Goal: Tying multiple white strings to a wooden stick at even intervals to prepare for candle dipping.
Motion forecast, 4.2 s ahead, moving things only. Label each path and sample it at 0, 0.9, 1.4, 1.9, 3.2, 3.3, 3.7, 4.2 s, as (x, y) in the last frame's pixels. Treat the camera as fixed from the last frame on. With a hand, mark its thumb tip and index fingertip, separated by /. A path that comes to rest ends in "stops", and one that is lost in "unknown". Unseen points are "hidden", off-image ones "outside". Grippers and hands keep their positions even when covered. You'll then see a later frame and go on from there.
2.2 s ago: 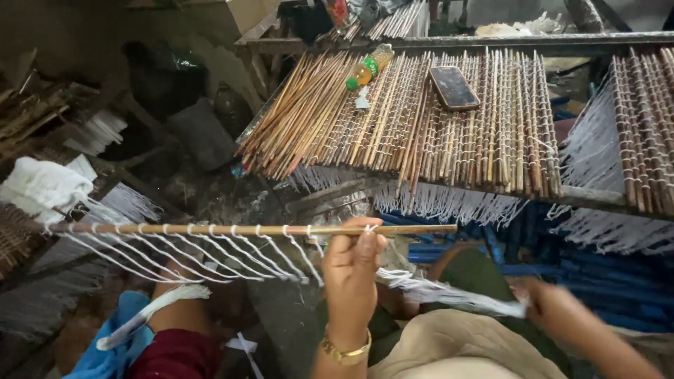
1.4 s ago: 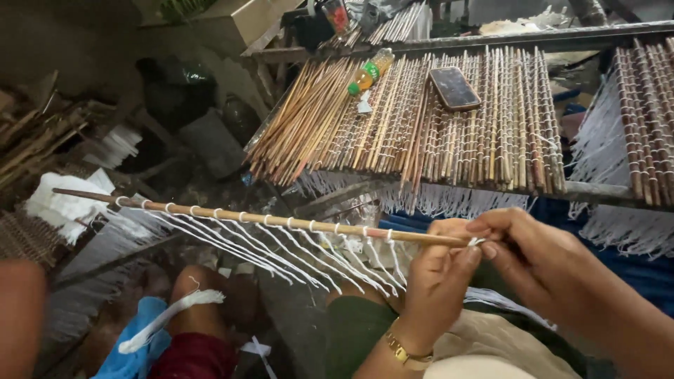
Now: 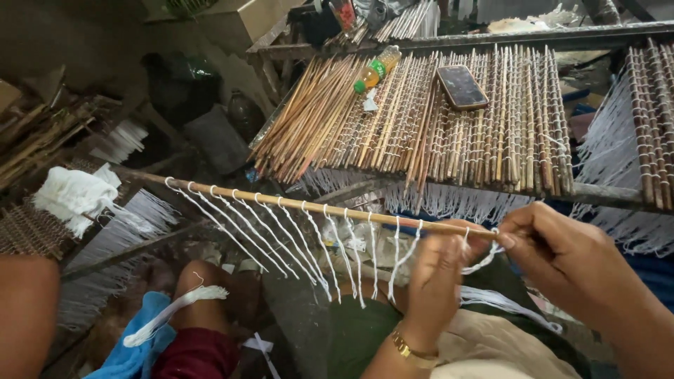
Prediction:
wooden stick with tied strings: (311, 206) (533, 26) outside hidden (592, 99) (588, 101) (583, 114) (569, 128)
left hand: (455, 240)/(471, 237) (431, 280)/(440, 291) (406, 290)/(416, 299) (408, 295)/(414, 301) stops
right hand: (505, 241)/(506, 243) outside outside outside (603, 185)/(600, 171) (596, 189)/(593, 175) (596, 170)/(578, 160) (591, 318)/(575, 318)

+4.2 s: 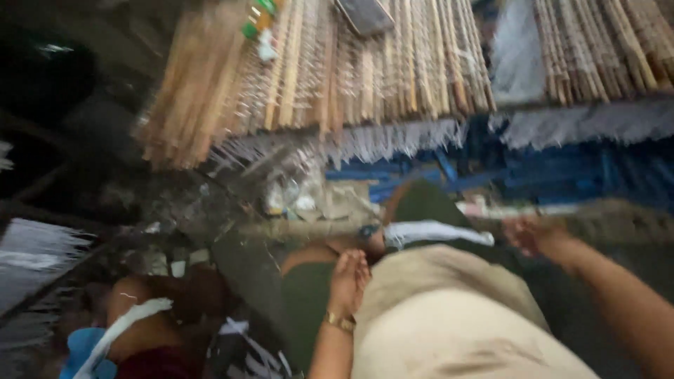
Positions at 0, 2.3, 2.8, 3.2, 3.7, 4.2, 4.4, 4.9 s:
wooden stick with reddish tip: hidden hidden hidden (345, 217) (419, 205) (370, 205) stops
small bundle of white strings: (435, 232) (223, 231) (232, 240) (286, 225) (401, 218) (408, 200) (394, 215) (397, 211)
left hand: (357, 253)/(359, 256) (187, 232)/(185, 224) (201, 234)/(192, 226) (257, 229)/(276, 209) (323, 231)/(331, 213) (381, 229)/(382, 218) (333, 225)/(346, 221) (348, 221)/(358, 224)

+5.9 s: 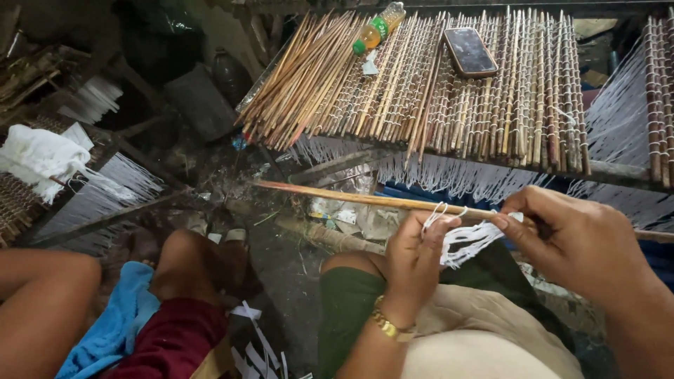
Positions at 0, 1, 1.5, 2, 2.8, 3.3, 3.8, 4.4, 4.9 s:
wooden stick with reddish tip: (463, 212) (451, 192) (454, 192) (458, 192) (427, 204) (420, 200) (409, 200) (409, 204) (403, 204)
small bundle of white strings: (472, 238) (483, 218) (496, 225) (513, 234) (496, 246) (484, 243) (492, 251) (515, 248) (509, 247)
left hand: (446, 225)/(452, 225) (332, 206)/(337, 191) (359, 225)/(376, 246) (482, 199)/(497, 185) (454, 226)/(478, 228) (426, 220)/(439, 223) (463, 230)/(479, 238) (514, 253)/(511, 243) (472, 236)/(490, 240)
right hand: (500, 223)/(509, 218) (537, 205)/(540, 195) unknown

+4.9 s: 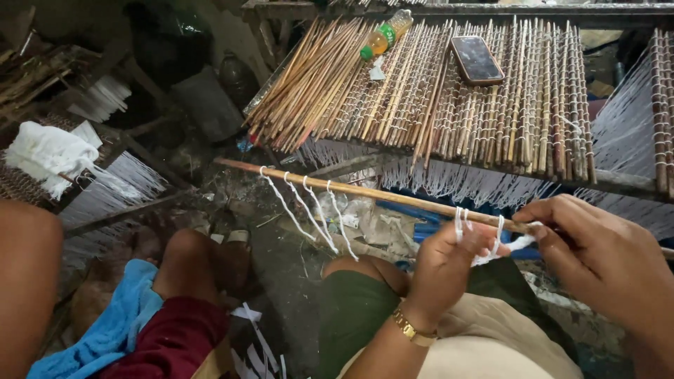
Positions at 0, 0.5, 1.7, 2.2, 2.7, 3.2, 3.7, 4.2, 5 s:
wooden stick with reddish tip: (411, 201) (409, 198) (417, 191) (436, 176) (448, 166) (365, 188) (366, 196) (363, 195) (374, 190)
small bundle of white strings: (516, 244) (502, 251) (493, 235) (527, 231) (556, 227) (503, 248) (513, 244) (511, 249) (502, 246)
left hand: (480, 232)/(497, 237) (468, 235)/(469, 225) (361, 210)/(373, 202) (380, 237)/(396, 256) (501, 224)/(514, 208) (511, 257)/(494, 249) (509, 251)/(512, 245) (495, 244)/(513, 249) (462, 231)/(479, 231)
right hand: (538, 229)/(522, 222) (530, 227)/(535, 229) (540, 211)/(547, 213) unknown

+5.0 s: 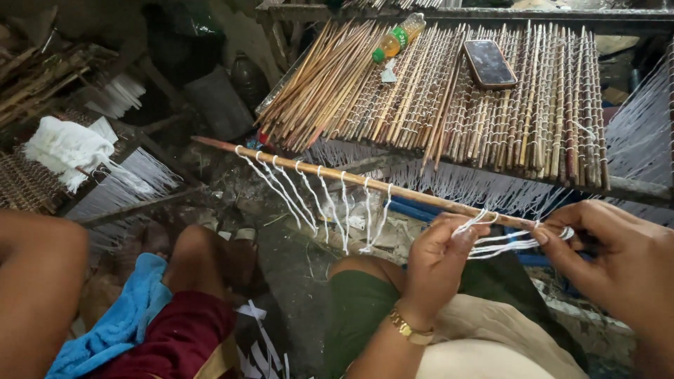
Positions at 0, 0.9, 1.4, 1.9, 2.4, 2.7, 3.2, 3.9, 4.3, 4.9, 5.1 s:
wooden stick with reddish tip: (384, 186) (363, 175) (385, 177) (433, 130) (413, 169) (407, 167) (369, 171) (357, 179) (359, 176) (510, 50) outside
small bundle of white strings: (511, 244) (501, 257) (506, 241) (546, 227) (534, 236) (533, 223) (526, 232) (518, 233) (514, 232) hidden hidden
left hand: (471, 228)/(488, 229) (468, 222)/(475, 240) (403, 204)/(415, 197) (440, 255)/(449, 259) (498, 225)/(505, 182) (506, 230)/(513, 212) (521, 241)/(520, 232) (503, 232)/(509, 237) (470, 219)/(486, 234) (454, 249)/(457, 262) (403, 259)/(413, 270)
right hand: (539, 233)/(551, 228) (538, 234)/(512, 209) (541, 221)/(539, 210) (604, 159)/(587, 156) (554, 210)/(551, 199) (550, 210)/(541, 199) (554, 216)/(534, 206) (537, 230)/(531, 214) (542, 235)/(513, 206) outside outside

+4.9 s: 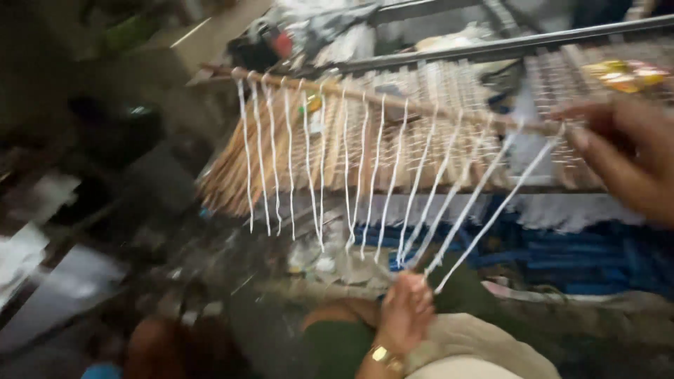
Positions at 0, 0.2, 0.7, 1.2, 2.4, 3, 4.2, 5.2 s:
wooden stick with reddish tip: (390, 101) (481, 42) outside (586, 22) (469, 106) (488, 120) stops
thick bundle of white strings: hidden outside outside outside outside outside (595, 195) (509, 271)
left hand: (405, 276)/(411, 287) (368, 295)/(380, 304) (342, 306)/(352, 310) (347, 306)/(355, 308) (353, 309)/(359, 312) (349, 314)/(355, 316) (421, 310)/(426, 310) (263, 281)/(277, 275)
right hand: (574, 136)/(559, 121) (650, 64)/(652, 58) outside (643, 57)/(650, 52) (460, 163)/(458, 159) (414, 184)/(422, 172) (571, 258)/(577, 245) (556, 250)/(537, 224)

